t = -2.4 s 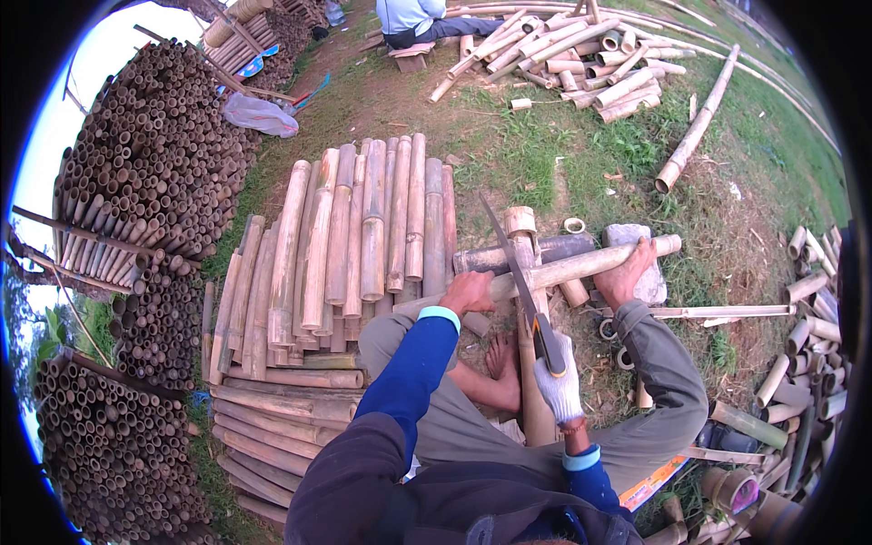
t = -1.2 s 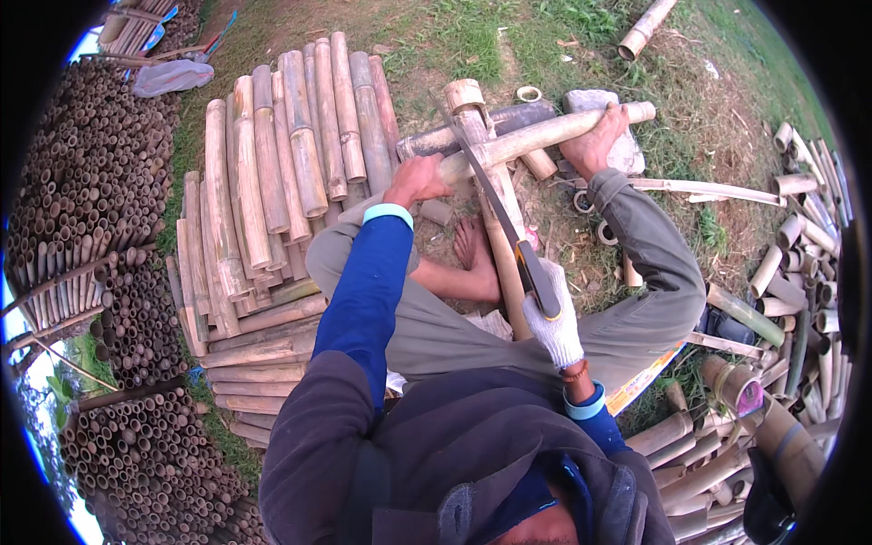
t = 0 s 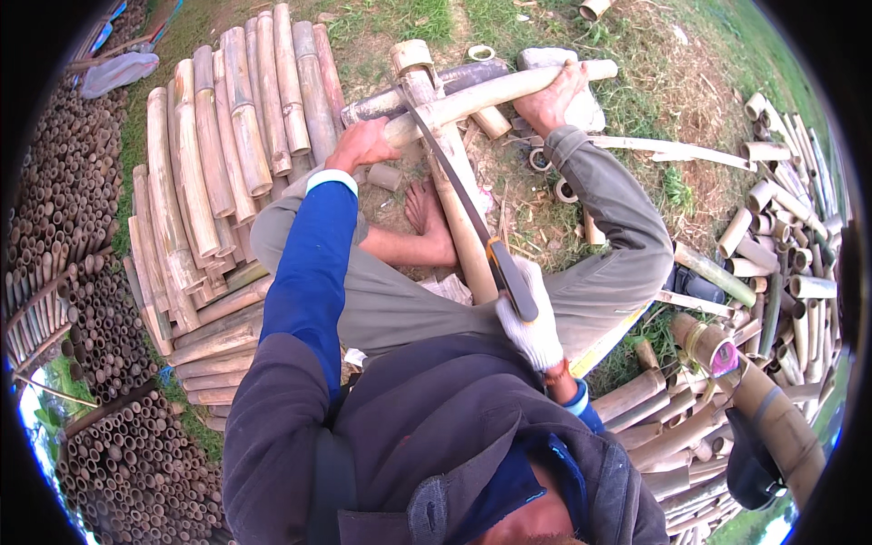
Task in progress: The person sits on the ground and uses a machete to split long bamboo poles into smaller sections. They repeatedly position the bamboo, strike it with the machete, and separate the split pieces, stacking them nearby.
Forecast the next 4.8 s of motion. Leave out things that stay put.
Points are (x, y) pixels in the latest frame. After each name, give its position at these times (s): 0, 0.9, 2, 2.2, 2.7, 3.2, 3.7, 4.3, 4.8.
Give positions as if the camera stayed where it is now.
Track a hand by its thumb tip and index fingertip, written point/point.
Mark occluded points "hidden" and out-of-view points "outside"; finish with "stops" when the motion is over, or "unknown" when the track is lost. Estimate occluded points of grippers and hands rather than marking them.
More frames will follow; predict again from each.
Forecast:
hand saw with black and yellow handle: (473, 215) (439, 112) (435, 125) (441, 156) (429, 114) (437, 108) (443, 125) (440, 121) (456, 158)
pale medium-length bamboo section: (497, 90) (518, 88) (513, 90) (498, 89) (511, 89) (518, 91) (518, 89) (531, 85) (524, 90)
left hand: (394, 156)/(383, 125) (407, 148)/(394, 119) (402, 151)/(389, 124) (407, 153)/(394, 128) (406, 152)/(393, 123) (409, 147)/(395, 115) (404, 147)/(388, 112) (400, 144)/(389, 112) (403, 152)/(391, 122)
right hand: (496, 288)/(505, 249) (459, 183)/(474, 150) (470, 199)/(474, 171) (483, 234)/(486, 202) (460, 178)/(466, 149) (453, 173)/(464, 140) (449, 187)/(458, 161) (446, 180)/(456, 151) (469, 225)/(482, 189)

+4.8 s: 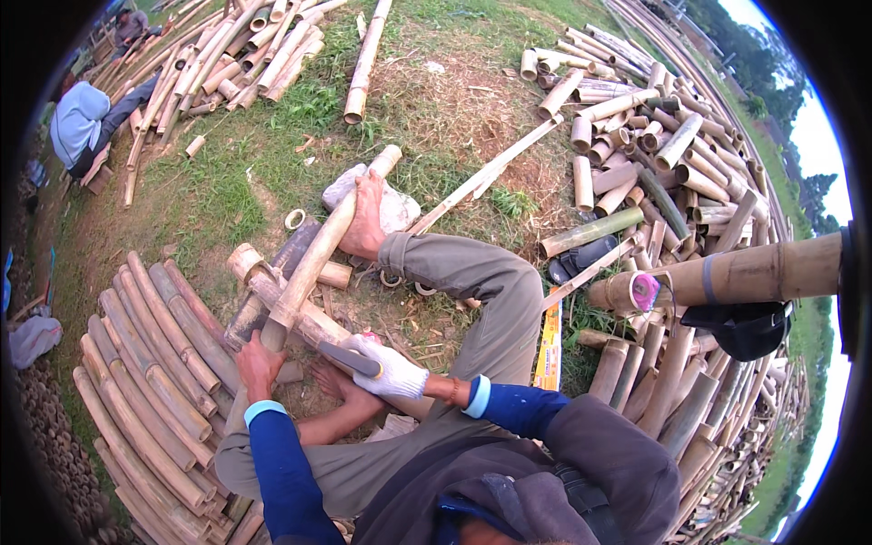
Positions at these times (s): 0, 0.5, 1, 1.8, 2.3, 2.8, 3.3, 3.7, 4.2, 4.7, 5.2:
hand saw with black and yellow handle: (311, 342) (362, 373) (368, 372) (300, 336) (360, 370) (360, 356) (285, 340) (270, 323) (359, 343) (382, 347) (300, 329)
pale medium-length bamboo section: (327, 238) (318, 251) (312, 253) (321, 243) (317, 246) (326, 245) (307, 259) (310, 256) (317, 252) (310, 258) (308, 256)
left hand: (280, 356)/(257, 337) (283, 359)/(258, 342) (281, 360)/(259, 343) (284, 353)/(262, 339) (286, 358)/(262, 344) (286, 349)/(264, 330) (285, 355)/(261, 335) (286, 354)/(264, 342) (295, 344)/(274, 336) stops
right hand: (357, 382)/(346, 349) (418, 405)/(396, 377) (439, 414)/(418, 386) (350, 366)/(338, 341) (422, 405)/(404, 377) (429, 396)/(406, 370) (351, 366)/(337, 345) (336, 346)/(322, 331) (404, 362)/(386, 342) (441, 370)/(422, 349) (358, 346)/(343, 329)

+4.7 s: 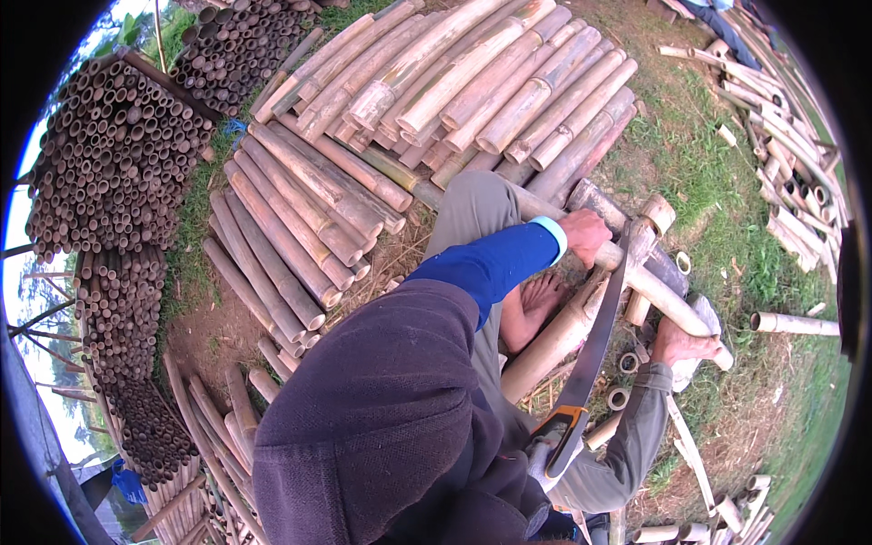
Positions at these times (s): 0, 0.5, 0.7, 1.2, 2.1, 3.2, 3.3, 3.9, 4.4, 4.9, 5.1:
hand saw with black and yellow handle: (586, 371) (612, 286) (586, 369) (600, 318) (594, 347) (613, 287) (598, 343) (604, 297) (631, 248) (607, 285) (632, 249)
right hand: (556, 426)/(578, 410) (591, 346)/(606, 331) (555, 422)/(577, 403) (577, 380)/(597, 365) (573, 397)/(598, 382) (588, 350)/(602, 338) (572, 397)/(596, 382) (579, 367)/(597, 353) (608, 300)/(620, 291) (575, 349)/(594, 332) (595, 299)/(613, 293)

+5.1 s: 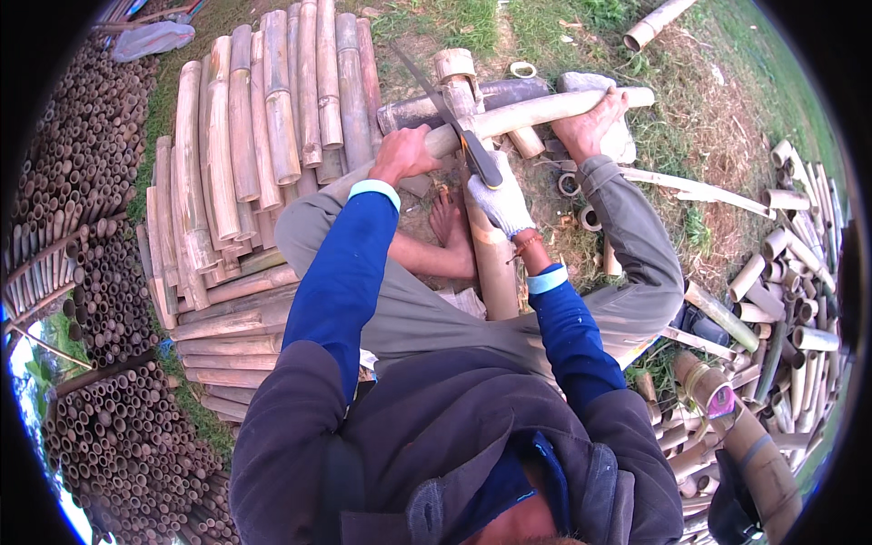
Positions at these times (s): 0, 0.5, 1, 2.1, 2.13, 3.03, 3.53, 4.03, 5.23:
hand saw with black and yellow handle: (450, 120) (459, 132) (480, 211) (489, 230) (481, 210) (452, 200) stops
pale medium-length bamboo section: (542, 109) (546, 112) (538, 112) (529, 114) (534, 115) (580, 125) stops
short bamboo offcut: hidden hidden hidden hidden hidden (450, 176) (450, 220) (662, 142) hidden
left hand: (436, 164)/(424, 135) (434, 166)/(423, 135) (430, 167)/(419, 135) (434, 176)/(420, 147) (434, 175)/(421, 147) (465, 201)/(469, 163) (439, 231)/(458, 204) (431, 187)/(419, 144) (504, 135)/(493, 86)
right hand: (470, 184)/(479, 164) (469, 188)/(482, 158) (501, 269)/(512, 232) (511, 308)/(520, 265) (507, 303)/(516, 261) (453, 272)/(452, 260) (452, 229)/(472, 202) (707, 201)/(702, 185) (624, 316)/(650, 312)

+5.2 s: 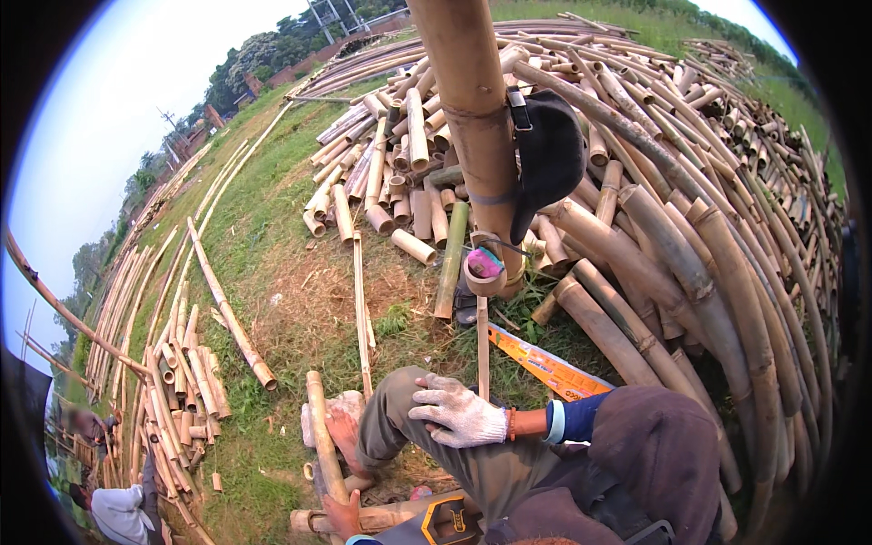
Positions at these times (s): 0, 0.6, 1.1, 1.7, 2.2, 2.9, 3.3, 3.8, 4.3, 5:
pale medium-length bamboo section: (324, 447) (328, 466) outside hidden hidden hidden hidden hidden hidden hidden
long bamboo pole: (223, 311) (223, 311) (223, 311) (223, 311) (223, 311) (223, 311) (223, 311) (223, 311) (223, 311) (236, 324)
left hand: (357, 492)/(321, 495) (362, 525)/(342, 533) outside unknown
right hand: (433, 429)/(415, 414) (440, 421)/(421, 408) (441, 422)/(423, 408) (442, 398)/(422, 386) (439, 392)/(419, 382) (435, 394)/(416, 383) (434, 387)/(412, 372) (419, 366)/(408, 361) (451, 380)/(443, 361) (452, 372)/(450, 356)

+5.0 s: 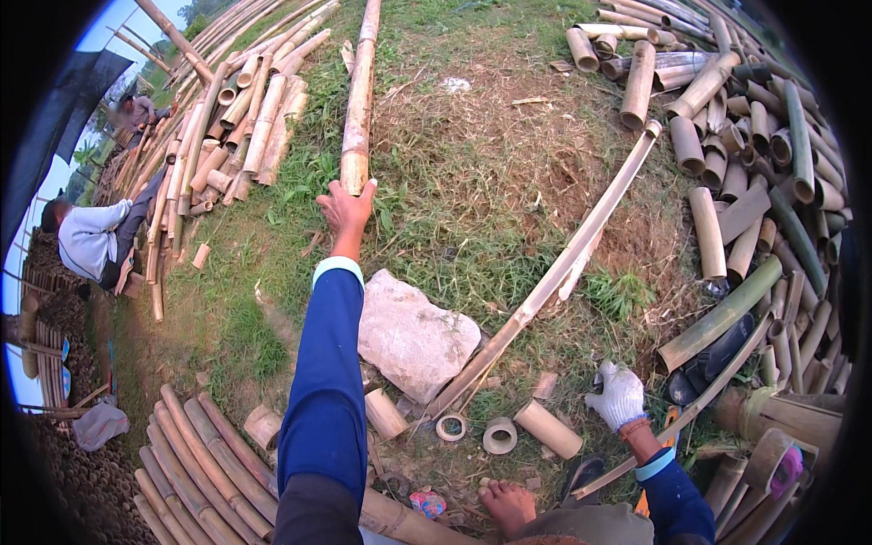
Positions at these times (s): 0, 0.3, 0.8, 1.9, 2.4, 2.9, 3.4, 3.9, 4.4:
long bamboo pole: (362, 75) (353, 85) (371, 185) outside outside outside outside outside outside
left hand: (377, 183)/(336, 183) (363, 191)/(337, 200) (374, 404)/(394, 397) outside outside outside outside outside outside/(276, 538)
right hand: (589, 398)/(605, 379) (585, 399)/(600, 380) (584, 391)/(598, 371) (284, 389)/(324, 364) (335, 387)/(326, 384) (337, 458)/(311, 457) (362, 468)/(336, 472) (402, 433)/(345, 426) (350, 458)/(353, 426)

